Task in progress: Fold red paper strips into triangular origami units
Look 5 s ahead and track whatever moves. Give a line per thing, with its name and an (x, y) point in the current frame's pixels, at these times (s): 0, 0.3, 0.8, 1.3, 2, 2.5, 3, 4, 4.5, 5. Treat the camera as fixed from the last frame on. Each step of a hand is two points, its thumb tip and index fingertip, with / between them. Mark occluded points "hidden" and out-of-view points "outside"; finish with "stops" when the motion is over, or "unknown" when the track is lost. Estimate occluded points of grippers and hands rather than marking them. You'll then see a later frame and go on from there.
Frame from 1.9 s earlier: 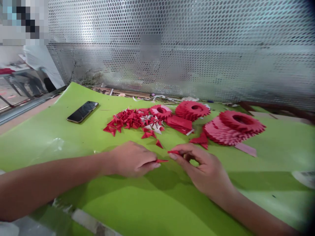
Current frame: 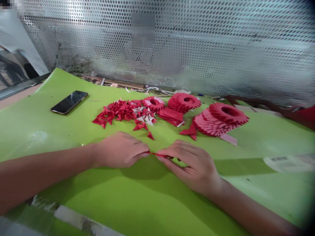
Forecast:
red folded paper piece: (150, 153) (150, 152) (150, 153) (150, 153) (148, 151) (149, 150) (153, 152) (153, 163) (153, 158) (145, 155)
red triangular origami unit: (150, 136) (150, 136) (150, 136) (150, 136) (150, 136) (150, 136) (150, 136) (150, 136) (153, 146) (156, 147)
left hand: (145, 154)/(142, 155) (145, 151)/(143, 154) (145, 151)/(141, 155) (141, 148)/(143, 151) (145, 150)/(141, 155) (147, 149)/(142, 152) (151, 154)/(139, 160) (149, 162)/(135, 168) (149, 158)/(148, 162) (149, 160)/(148, 158)
right hand: (159, 155)/(156, 155) (159, 155)/(155, 156) (160, 154)/(156, 155) (159, 154)/(156, 154) (160, 156)/(156, 156) (158, 157)/(154, 156) (159, 153)/(157, 151) (160, 139)/(148, 128) (155, 150)/(149, 148) (154, 149)/(156, 147)

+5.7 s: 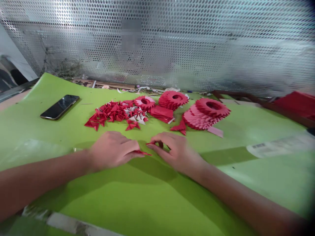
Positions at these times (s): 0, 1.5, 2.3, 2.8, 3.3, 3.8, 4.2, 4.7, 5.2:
red triangular origami unit: (151, 143) (152, 154) (149, 154) (147, 154) (149, 154) (149, 155) (151, 157) (154, 154) (154, 153)
left hand: (145, 154)/(133, 152) (141, 153)/(132, 154) (139, 153)/(130, 156) (137, 151)/(126, 157) (140, 154)/(128, 156) (139, 152)/(127, 156) (140, 154)/(130, 155) stops
right hand: (149, 144)/(149, 144) (157, 156)/(154, 155) (156, 157)/(154, 158) (154, 157)/(151, 159) (154, 156)/(151, 156) (153, 157)/(150, 157) (153, 157)/(150, 158) (154, 153)/(150, 154) (153, 153)/(150, 153)

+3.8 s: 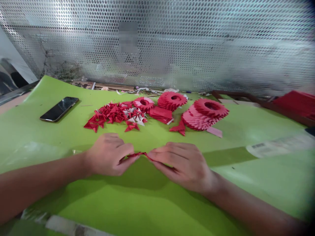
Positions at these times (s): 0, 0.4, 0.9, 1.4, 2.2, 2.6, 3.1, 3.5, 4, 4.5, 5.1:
red folded paper piece: (136, 155) (138, 156) (139, 155) (140, 154) (140, 149) (142, 162) (140, 160) (140, 149) (138, 146) (141, 150) (141, 147)
red triangular origami unit: (147, 156) (149, 158) (152, 155) (152, 154) (148, 147) hidden hidden hidden hidden hidden hidden
red triangular origami unit: (134, 127) (134, 127) (134, 127) (134, 127) (134, 127) (134, 127) (135, 127) (152, 148) (152, 144) (152, 140) (150, 148)
left hand: (138, 154)/(126, 157) (139, 155)/(129, 156) (139, 155)/(131, 155) (139, 154)/(130, 155) (141, 151)/(130, 157) (140, 162)/(135, 164) (138, 161)/(129, 166) (137, 150)/(137, 156) (136, 140)/(134, 155) (138, 144)/(139, 157) (139, 146)/(143, 149)
right hand: (152, 158)/(149, 158) (152, 158)/(149, 159) (152, 155)/(149, 155) (151, 154)/(148, 154) (150, 149)/(147, 153) (149, 138)/(146, 139) (139, 126)/(136, 125) (148, 143)/(145, 144) (149, 139)/(148, 145) (150, 141)/(149, 140) (155, 152)/(151, 153)

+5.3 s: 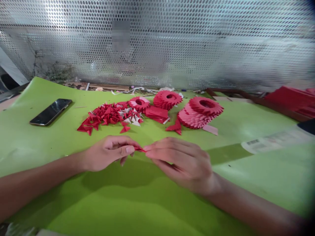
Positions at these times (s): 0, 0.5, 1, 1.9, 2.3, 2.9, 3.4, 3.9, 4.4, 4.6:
red folded paper piece: (137, 149) (137, 149) (137, 151) (133, 141) (133, 140) (133, 135) (134, 138) (133, 138) (133, 141) (133, 141)
red triangular origami unit: (125, 129) (125, 129) (125, 129) (126, 129) (141, 135) (147, 146) (147, 147) (151, 144) (145, 149) (152, 137)
left hand: (135, 149)/(139, 151) (135, 148)/(138, 152) (139, 152)/(140, 157) (132, 136)/(134, 151) (134, 134)/(131, 150) (131, 132)/(137, 142) (132, 134)/(134, 146) (133, 134)/(139, 142) (134, 136)/(131, 150) (134, 136)/(133, 150)
right hand: (150, 155)/(146, 156) (150, 158)/(145, 156) (145, 154)/(140, 158) (130, 131)/(125, 127) (138, 136)/(139, 135) (147, 139)/(143, 139) (144, 149)/(143, 149) (142, 147)/(144, 149) (145, 146)/(146, 149) (149, 140)/(149, 137)

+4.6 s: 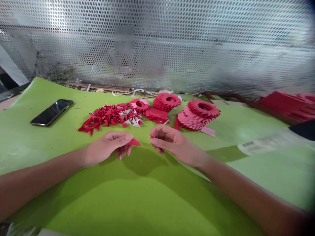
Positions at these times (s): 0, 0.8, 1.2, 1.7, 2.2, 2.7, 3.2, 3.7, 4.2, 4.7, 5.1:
red folded paper piece: (134, 142) (136, 137) (138, 140) (138, 144) (138, 147) (138, 146) (139, 145) (132, 156) (144, 147) (163, 128) (163, 128)
red triangular origami unit: (153, 138) (153, 143) (152, 142) (150, 150) (145, 149) (143, 148) hidden hidden hidden hidden hidden
left hand: (135, 137)/(134, 151) (133, 135)/(137, 144) (135, 140)/(142, 141) (136, 143)/(140, 146) (137, 147)/(140, 151) (138, 146)/(139, 149) (137, 145)/(139, 148) (142, 161)/(142, 163) (137, 149)/(141, 143) (130, 149)/(130, 144) (133, 175)/(136, 173)
right hand: (149, 142)/(149, 139) (145, 145)/(145, 146) (151, 144)/(144, 142) (149, 150)/(143, 149) (150, 150)/(145, 148) (150, 151)/(147, 151) (151, 150)/(149, 156) (148, 159)/(142, 158) (153, 147)/(149, 147) (163, 126)/(163, 120) (122, 127)/(116, 117)

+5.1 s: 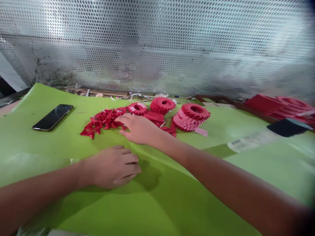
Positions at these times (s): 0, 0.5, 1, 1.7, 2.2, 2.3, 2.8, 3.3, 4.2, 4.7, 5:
red triangular origami unit: hidden hidden (149, 136) (147, 155) (140, 163) (141, 163) (140, 161) (138, 151) (136, 149) stops
red triangular origami unit: hidden hidden (157, 146) (161, 146) (156, 157) (158, 157) (153, 154) (149, 153) (156, 147) (150, 148) hidden
left hand: (134, 175)/(137, 173) (135, 173)/(137, 172) (135, 171)/(138, 172) (137, 162)/(134, 161) (142, 172)/(137, 158) (142, 173)/(137, 161) (137, 161)/(132, 165) (136, 150)/(133, 157) (136, 150)/(135, 150) stops
right hand: (122, 130)/(116, 121) (118, 124)/(116, 124) (151, 139)/(148, 138) (146, 148)/(150, 154) (140, 158)/(139, 159) (140, 157)/(140, 158) (141, 163)/(142, 168) (148, 155)/(145, 153) (148, 149)/(145, 148) (146, 151)/(138, 143) (150, 149)/(142, 152)

